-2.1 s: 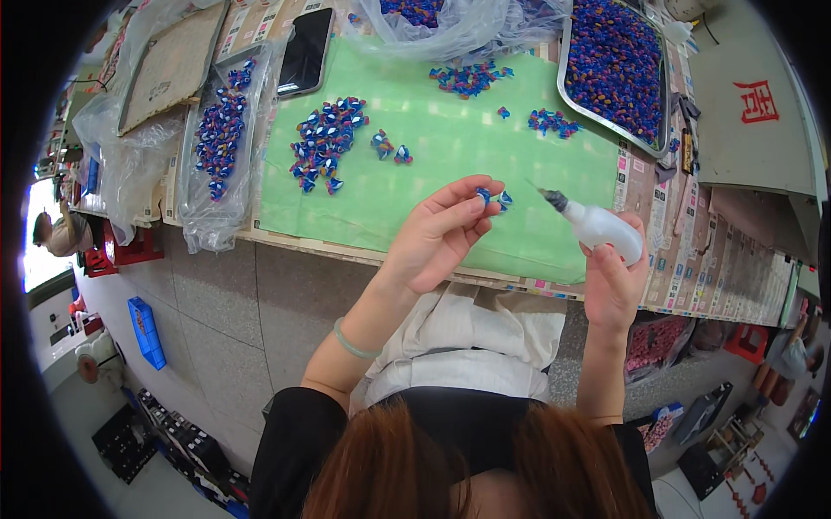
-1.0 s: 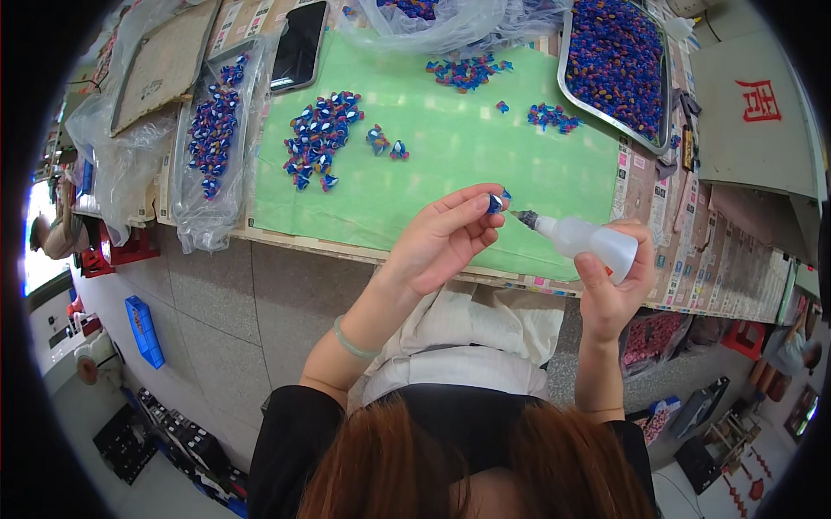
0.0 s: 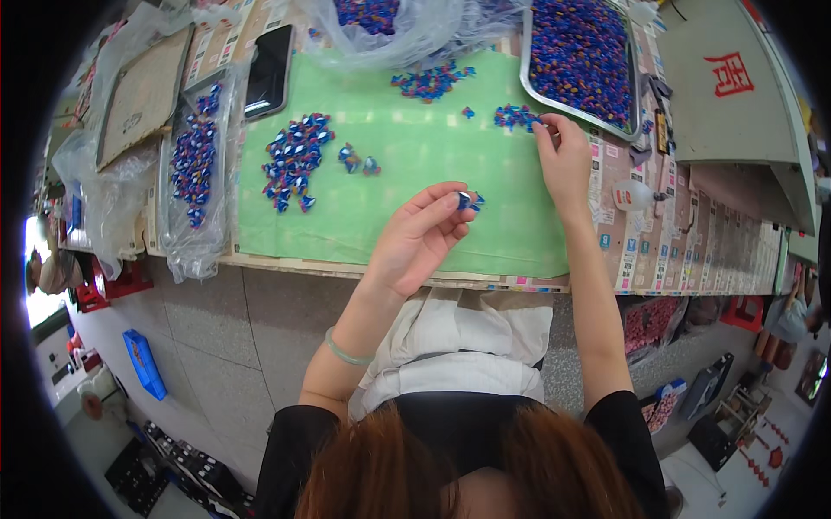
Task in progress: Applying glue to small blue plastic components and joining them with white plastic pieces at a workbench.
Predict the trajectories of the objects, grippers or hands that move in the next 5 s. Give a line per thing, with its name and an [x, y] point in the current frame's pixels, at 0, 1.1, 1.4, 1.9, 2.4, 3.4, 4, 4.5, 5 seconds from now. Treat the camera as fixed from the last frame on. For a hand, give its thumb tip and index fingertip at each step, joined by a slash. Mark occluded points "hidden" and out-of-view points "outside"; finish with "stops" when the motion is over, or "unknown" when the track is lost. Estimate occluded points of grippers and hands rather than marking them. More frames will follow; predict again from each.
blue and white plastic component: [464, 201] [471, 204] [473, 209] [479, 209] [479, 214] [483, 223] [491, 228] [488, 235] [451, 202]
small blue and red plastic piece: [540, 125] [481, 208] [482, 210] [486, 211] [491, 215] [492, 228] [502, 232] [498, 237] [461, 203]
left hand: [447, 197]/[459, 186] [470, 216]/[472, 192] [474, 220]/[478, 195] [475, 223]/[476, 195] [473, 227]/[481, 200] [476, 237]/[477, 206] [481, 227]/[490, 219] [480, 234]/[487, 228] [438, 200]/[450, 185]
right hand: [546, 131]/[548, 125] [490, 209]/[489, 205] [493, 209]/[489, 209] [499, 210]/[496, 210] [502, 226]/[497, 211] [499, 239]/[498, 221] [512, 237]/[504, 231] [508, 247]/[509, 234] [634, 197]/[650, 190]

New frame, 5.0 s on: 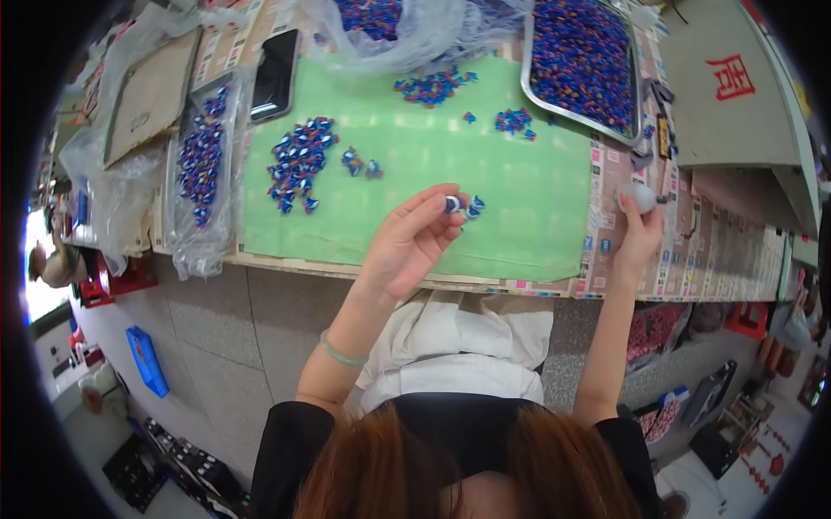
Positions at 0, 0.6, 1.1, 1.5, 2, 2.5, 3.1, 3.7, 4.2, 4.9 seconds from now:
white squeeze glue bottle: [638, 197] [565, 228] [541, 230] [539, 230] [632, 193] [624, 195] stops
blue and white plastic component: [452, 205] [459, 207] [459, 211] [460, 211] [432, 191] [422, 190] [437, 191] [465, 208] [472, 216] [479, 223]
small blue and red plastic piece: [462, 206] [469, 211] [468, 216] [469, 216] [442, 191] [432, 190] [447, 191] [472, 203] [477, 207] [482, 214]
small blue and red plastic piece: [469, 117] [469, 117] [469, 117] [469, 117] [469, 117] [470, 115] [484, 172] [477, 213] [476, 222] [480, 229]
left hand: [439, 202]/[451, 188] [444, 204]/[456, 191] [446, 208]/[458, 198] [447, 207]/[459, 199] [417, 192]/[427, 178] [406, 194]/[415, 180] [423, 192]/[432, 179] [452, 210]/[460, 196] [457, 223]/[464, 209] [457, 234]/[470, 224]
right hand: [636, 202]/[652, 195] [560, 243]/[583, 211] [533, 239]/[560, 219] [534, 240]/[558, 220] [631, 198]/[648, 195] [474, 120]/[481, 110] [496, 169]/[482, 163] [492, 214]/[482, 205] [488, 222]/[489, 219] [494, 234]/[493, 230]

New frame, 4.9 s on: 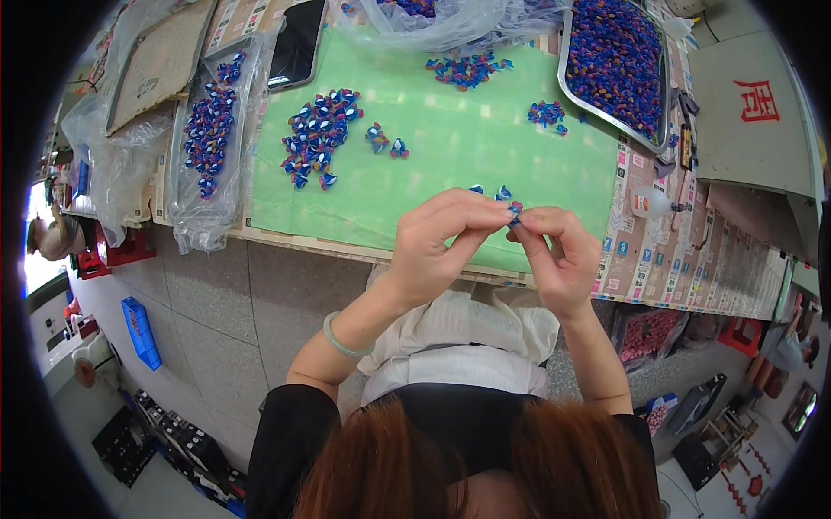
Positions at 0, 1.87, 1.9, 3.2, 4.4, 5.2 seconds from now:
white squeeze glue bottle: [652, 202] [652, 202] [652, 202] [595, 237] [611, 241] [656, 206]
blue and white plastic component: [512, 215] [505, 213] [492, 207] hidden hidden hidden
small blue and red plastic piece: [515, 206] [508, 204] [498, 201] hidden hidden hidden
small blue and red plastic piece: [514, 222] [514, 214] [499, 212] hidden hidden hidden
left hand: [488, 225]/[504, 215] [496, 221]/[501, 195] [485, 215]/[488, 190] [480, 197]/[492, 180] [485, 203]/[496, 191] [466, 188]/[476, 177]
right hand: [524, 227]/[525, 224] [533, 214]/[527, 199] [536, 213]/[530, 197] [588, 255]/[608, 224] [610, 250]/[628, 240] [575, 140]/[577, 126]

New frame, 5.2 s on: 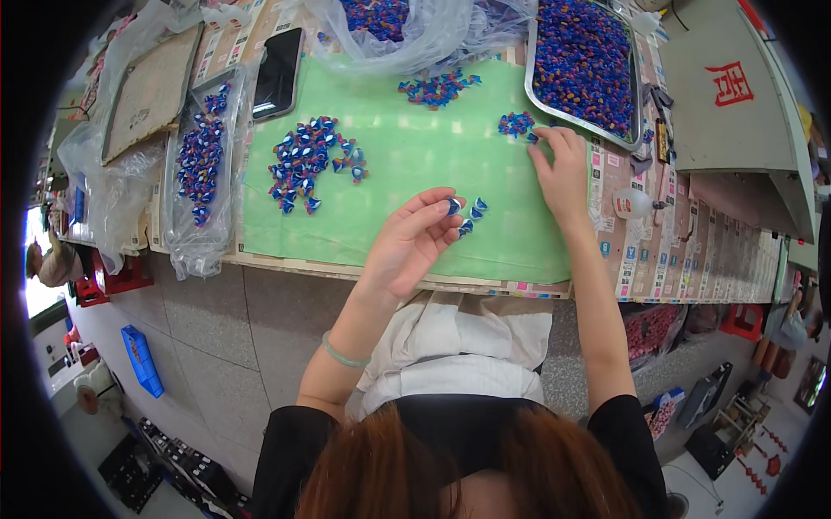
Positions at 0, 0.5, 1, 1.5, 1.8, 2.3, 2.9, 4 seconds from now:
blue and white plastic component: [453, 206] [468, 208] [472, 209] [470, 209] [468, 211] [471, 218] [481, 226] [487, 226]
small blue and red plastic piece: [532, 138] [473, 212] [474, 213] [471, 209] [470, 207] [473, 217] [482, 226] [489, 231]
left hand: [438, 205]/[448, 193] [454, 208]/[465, 194] [457, 213]/[466, 197] [470, 223]/[469, 194] [466, 222]/[467, 200] [470, 230]/[471, 200] [476, 239]/[478, 210] [482, 239]/[488, 211]
right hand: [544, 147]/[545, 133] [491, 213]/[486, 207] [485, 213]/[488, 211] [488, 209]/[485, 211] [487, 211]/[481, 215] [491, 219]/[485, 214] [499, 233]/[495, 218] [504, 234]/[500, 220]

